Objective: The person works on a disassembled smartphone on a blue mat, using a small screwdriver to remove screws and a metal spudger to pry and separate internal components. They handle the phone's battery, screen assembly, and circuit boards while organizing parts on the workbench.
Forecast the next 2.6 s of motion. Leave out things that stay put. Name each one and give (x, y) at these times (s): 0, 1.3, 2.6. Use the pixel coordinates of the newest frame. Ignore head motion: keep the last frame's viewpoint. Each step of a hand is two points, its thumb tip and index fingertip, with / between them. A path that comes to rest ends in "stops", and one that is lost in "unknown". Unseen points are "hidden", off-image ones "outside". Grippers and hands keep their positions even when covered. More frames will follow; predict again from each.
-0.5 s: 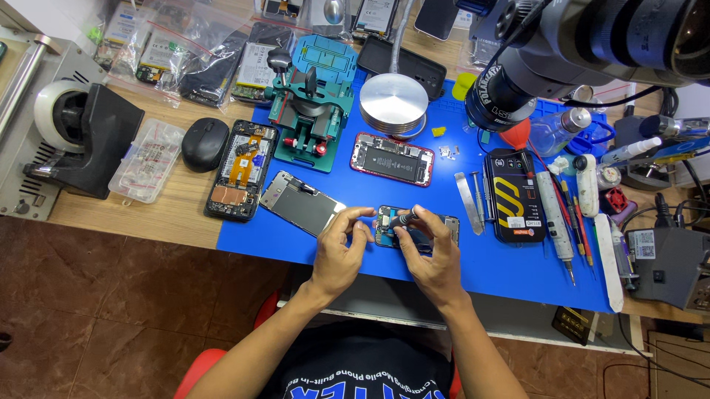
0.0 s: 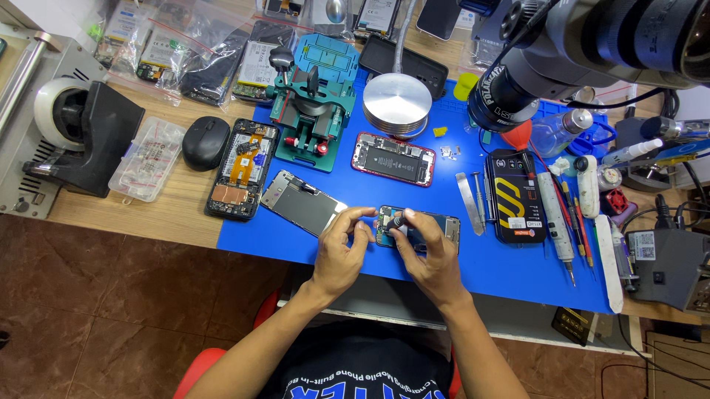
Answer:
small precision screwdriver: (398, 221) (397, 223) (401, 206)
left hand: (358, 224)/(373, 212) (362, 226)/(377, 212) (388, 208)/(396, 189)
right hand: (395, 236)/(408, 214) (391, 235)/(401, 218) (396, 218)/(393, 211)

